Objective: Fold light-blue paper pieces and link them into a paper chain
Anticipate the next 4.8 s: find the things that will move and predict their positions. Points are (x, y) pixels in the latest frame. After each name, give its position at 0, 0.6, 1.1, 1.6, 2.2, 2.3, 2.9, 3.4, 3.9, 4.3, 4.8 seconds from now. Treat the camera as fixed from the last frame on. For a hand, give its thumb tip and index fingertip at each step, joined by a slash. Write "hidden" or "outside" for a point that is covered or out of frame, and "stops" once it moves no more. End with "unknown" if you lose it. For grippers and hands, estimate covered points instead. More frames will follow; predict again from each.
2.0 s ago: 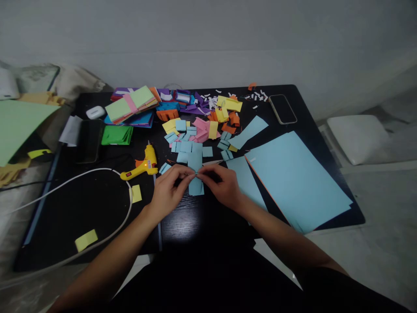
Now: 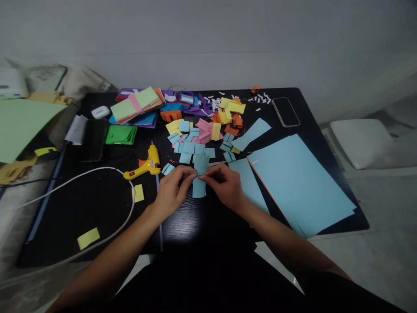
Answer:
left hand: (193, 176)/(195, 175) (192, 175)/(197, 176) (195, 177)/(195, 170) (195, 176)/(197, 176) (194, 173)/(196, 173) (196, 175)/(195, 168) (189, 172)/(193, 165) (190, 176)/(195, 168) (193, 176)/(197, 175) stops
right hand: (199, 177)/(206, 176) (207, 172)/(202, 171) (200, 178)/(201, 175) (199, 176)/(200, 176) (199, 174)/(202, 176) (202, 170)/(204, 172) (202, 173)/(201, 164) (202, 172)/(201, 169) (200, 174)/(201, 173) stops

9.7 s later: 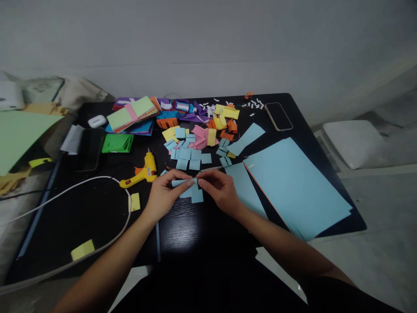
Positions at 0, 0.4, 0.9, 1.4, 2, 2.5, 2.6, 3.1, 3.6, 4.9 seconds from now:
light-blue paper strip: (188, 187) (189, 187) (188, 188) (188, 189) (188, 188) (188, 187) (188, 189) (187, 184) (198, 188) (193, 179)

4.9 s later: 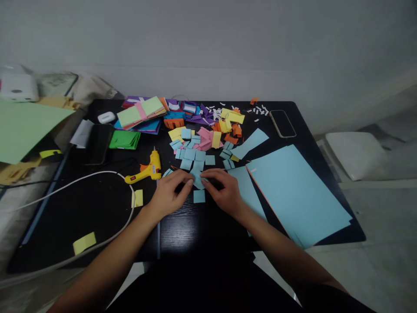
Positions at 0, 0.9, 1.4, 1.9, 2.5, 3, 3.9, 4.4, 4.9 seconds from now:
light-blue paper strip: (197, 179) (196, 183) (197, 186) (197, 188) (197, 189) (197, 194) stops
small light-blue paper rectangle: (199, 197) (199, 197) (197, 197) (197, 198) (196, 199) (202, 202) (204, 204) stops
left hand: (191, 181)/(194, 182) (192, 180)/(193, 177) (194, 181)/(196, 179) (194, 184)/(196, 184) (195, 186)/(197, 185) (195, 191)/(197, 187) (195, 187)/(196, 189) (196, 187)/(197, 189) (197, 192)/(198, 190)
right hand: (203, 180)/(200, 177) (202, 183)/(197, 183) (201, 188)/(195, 188) (201, 190)/(193, 190) (199, 189)/(197, 188) (199, 185)/(197, 181) stops

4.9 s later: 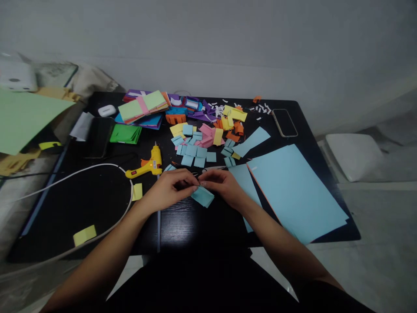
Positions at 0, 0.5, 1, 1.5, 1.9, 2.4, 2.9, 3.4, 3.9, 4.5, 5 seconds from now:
light-blue paper strip: (199, 193) (197, 193) (194, 192) (195, 196) (192, 200) (190, 200) (189, 202) (190, 202) (189, 202) (190, 195) (189, 190)
small light-blue paper rectangle: (206, 200) (205, 200) (202, 201) (196, 206) (193, 208) (193, 209) (192, 210) (194, 209) (193, 209) (200, 202) (201, 197)
left hand: (198, 188)/(198, 186) (198, 185)/(199, 186) (199, 187)/(195, 183) (195, 187)/(197, 183) (192, 195)/(194, 195) (194, 194)/(195, 196) (193, 197)/(195, 199) (195, 198)/(195, 199) (194, 197)/(195, 199) (195, 189)/(196, 184) (192, 183)/(194, 183)
right hand: (199, 184)/(199, 179) (199, 184)/(200, 179) (199, 194)/(195, 186) (198, 194)/(198, 190) (196, 197)/(195, 192) (195, 199)/(193, 192) (194, 202)/(195, 194) (195, 200)/(195, 194) (194, 200)/(194, 194) (196, 193)/(198, 189) (196, 189)/(198, 185)

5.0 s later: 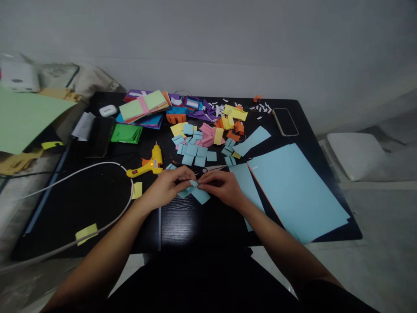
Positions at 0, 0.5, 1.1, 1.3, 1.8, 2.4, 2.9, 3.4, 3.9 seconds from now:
light-blue paper strip: (190, 189) (190, 194) (194, 191) (196, 187) (197, 186) (198, 184) (202, 176) stops
small light-blue paper rectangle: (201, 196) (198, 202) (197, 204) (197, 200) (194, 197) (192, 200) (195, 197) (197, 193) (198, 193)
left hand: (192, 183)/(194, 182) (196, 189)/(191, 181) (194, 186)/(193, 183) (189, 188)/(197, 180) (192, 189)/(193, 188) (196, 187)/(192, 188) (201, 184)/(193, 182) (200, 180)/(189, 182) (200, 178)/(189, 182)
right hand: (197, 188)/(198, 184) (195, 195)/(193, 184) (195, 198)/(197, 188) (197, 194)/(201, 184) (198, 192)/(197, 189) (196, 196)/(200, 189) (200, 184)/(203, 180) (200, 185)/(203, 175) (201, 184)/(208, 179)

